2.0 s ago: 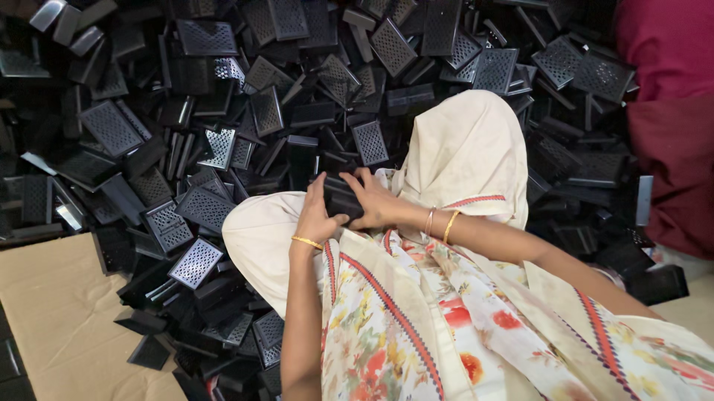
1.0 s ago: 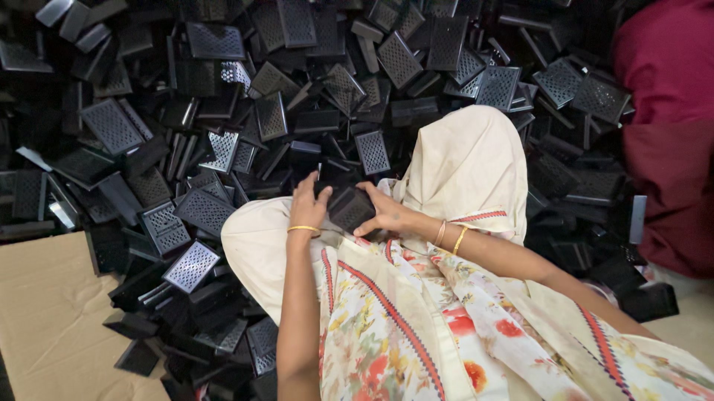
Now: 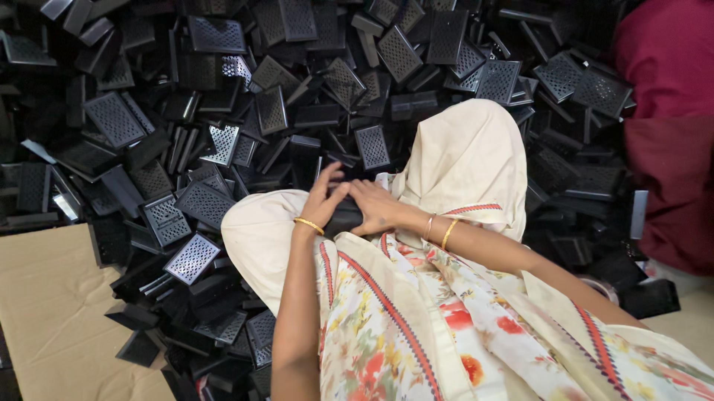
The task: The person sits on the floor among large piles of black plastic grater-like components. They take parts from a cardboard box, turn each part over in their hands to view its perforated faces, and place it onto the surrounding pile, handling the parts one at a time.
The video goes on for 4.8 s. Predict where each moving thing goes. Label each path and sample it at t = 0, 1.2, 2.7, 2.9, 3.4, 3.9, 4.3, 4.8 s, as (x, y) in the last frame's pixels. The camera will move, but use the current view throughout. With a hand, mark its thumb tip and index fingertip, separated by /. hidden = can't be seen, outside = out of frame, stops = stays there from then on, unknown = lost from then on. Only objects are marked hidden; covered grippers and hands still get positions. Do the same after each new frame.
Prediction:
stack of black plastic cases: (345, 214) (507, 159) (386, 231) stops
black perforated plastic lid: (414, 106) (414, 106) (384, 112) (395, 124) (411, 122) (401, 143) (401, 145) (389, 165)
black plastic case shell: (317, 116) (317, 116) (316, 119) (325, 120) (383, 140) (379, 156) (380, 159) (387, 161)
left hand: (344, 185)/(336, 164) (479, 188)/(473, 125) (334, 134)/(331, 111) (325, 133)/(322, 107) (383, 156)/(377, 121) (395, 180)/(381, 139) (399, 182)/(385, 144) (376, 184)/(364, 155)
right hand: (353, 235)/(343, 186) (463, 208)/(527, 129) (395, 138)/(397, 116) (398, 143)/(403, 105) (409, 156)/(412, 97) (403, 183)/(398, 109) (402, 185)/(396, 109) (412, 164)/(413, 146)

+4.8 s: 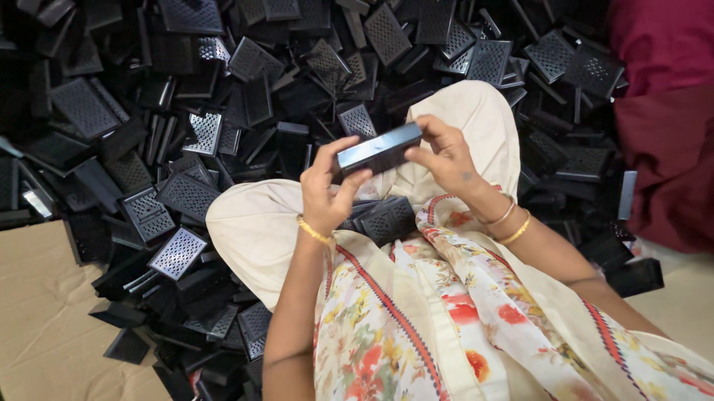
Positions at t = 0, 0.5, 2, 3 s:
stack of black plastic cases: (379, 219) (384, 223) (371, 234) (484, 146)
left hand: (366, 171)/(353, 141) (381, 241)/(367, 216) (376, 252)/(339, 195) (455, 155)/(455, 95)
right hand: (402, 149)/(403, 131) (401, 244)/(397, 212) (390, 250)/(342, 209) (457, 202)/(520, 104)

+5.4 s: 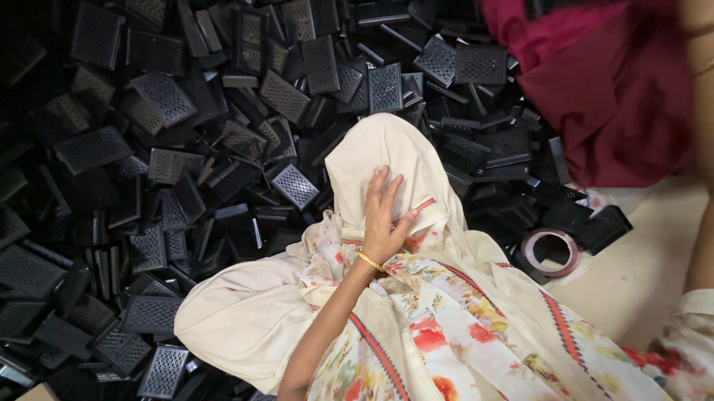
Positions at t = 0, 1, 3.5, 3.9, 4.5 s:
left hand: (413, 212)/(400, 177) (413, 210)/(400, 176) (295, 198)/(278, 191) (318, 170)/(286, 157) (314, 178)/(299, 173)
right hand: (553, 5)/outside (606, 47)/(621, 41) unknown

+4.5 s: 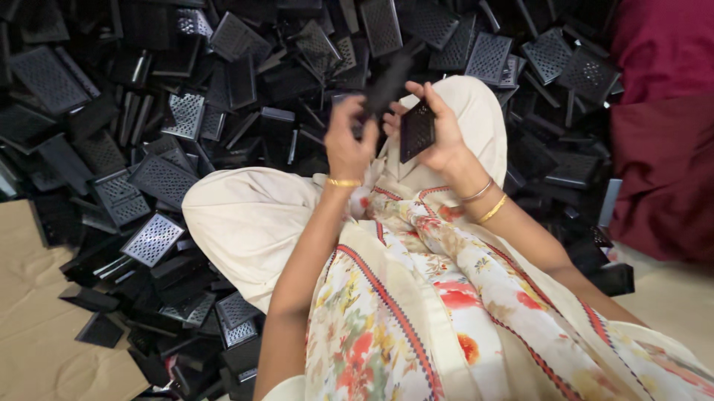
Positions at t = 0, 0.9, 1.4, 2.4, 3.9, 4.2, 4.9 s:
black perforated plastic lid: (416, 130) (390, 132) (401, 140) (364, 135) (351, 206) (347, 195) (347, 195)
black plastic case shell: (385, 87) (376, 143) (384, 152) (354, 135) hidden hidden hidden
left hand: (374, 117)/(362, 106) (401, 164)/(373, 126) (410, 182)/(385, 151) (375, 170)/(342, 139) (347, 199)/(338, 175) (305, 128)/(300, 118) (265, 92)/(243, 83)
right hand: (432, 83)/(412, 84) (407, 133)/(375, 91) (427, 161)/(395, 111) (384, 179)/(375, 138) (360, 134)/(360, 104) (337, 139)/(347, 89) (340, 132)/(356, 83)

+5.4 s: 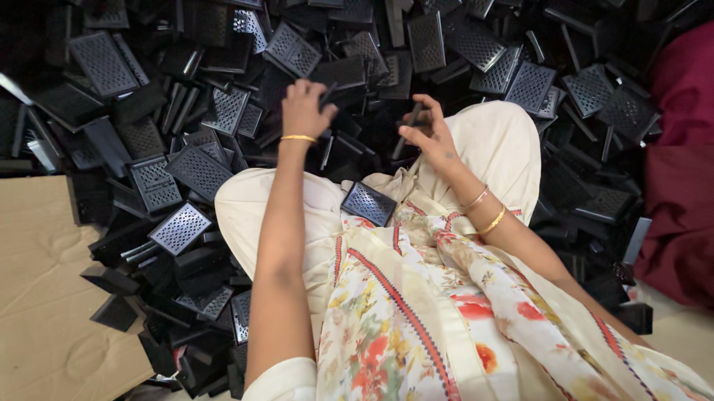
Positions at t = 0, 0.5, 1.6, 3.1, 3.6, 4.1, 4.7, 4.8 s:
black perforated plastic lid: (407, 130) (403, 120) (404, 132) (397, 145) (374, 190) stops
black plastic case shell: hidden (258, 81) (392, 115) (395, 136) hidden hidden hidden hidden
black plastic case shell: hidden hidden hidden hidden hidden (343, 127) (337, 135) (328, 135)
left hand: (331, 105)/(320, 83) (266, 90)/(247, 73) (391, 142)/(375, 122) (371, 161)/(363, 142) (348, 182)/(345, 167) (357, 162)/(348, 131) (328, 133)/(305, 112) (308, 135)/(293, 114)
right hand: (403, 131)/(415, 98) (404, 118)/(418, 88) (409, 124)/(417, 90) (413, 139)/(412, 125) (380, 152)/(366, 125) (372, 145)/(375, 116) (396, 124)/(405, 88) (400, 126)/(408, 95)

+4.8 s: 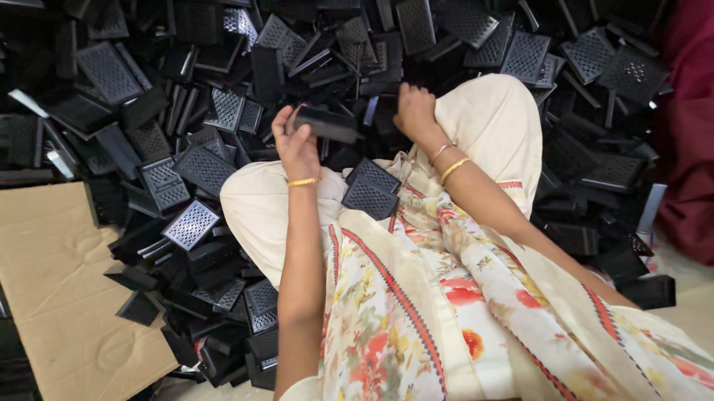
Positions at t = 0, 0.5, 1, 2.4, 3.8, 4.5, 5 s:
black plastic case shell: (325, 124) (380, 185) hidden (380, 155) stops
black perforated plastic lid: (415, 80) (445, 70) (460, 130) (455, 132) (399, 144) (388, 143) (400, 202)
black plastic case shell: hidden hidden hidden (297, 104) (387, 145) (385, 136) hidden
left hand: (306, 126)/(291, 108) (392, 184)/(392, 173) (402, 116)/(398, 97) (328, 118)/(307, 86) (402, 174)/(386, 134) (369, 160)/(356, 135) (331, 149)/(334, 143)
right hand: (400, 112)/(405, 80) (457, 92)/(457, 55) (472, 143)/(461, 118) (450, 130)/(452, 101) (406, 177)/(403, 113) (408, 143)/(407, 122) (383, 122)/(379, 100)

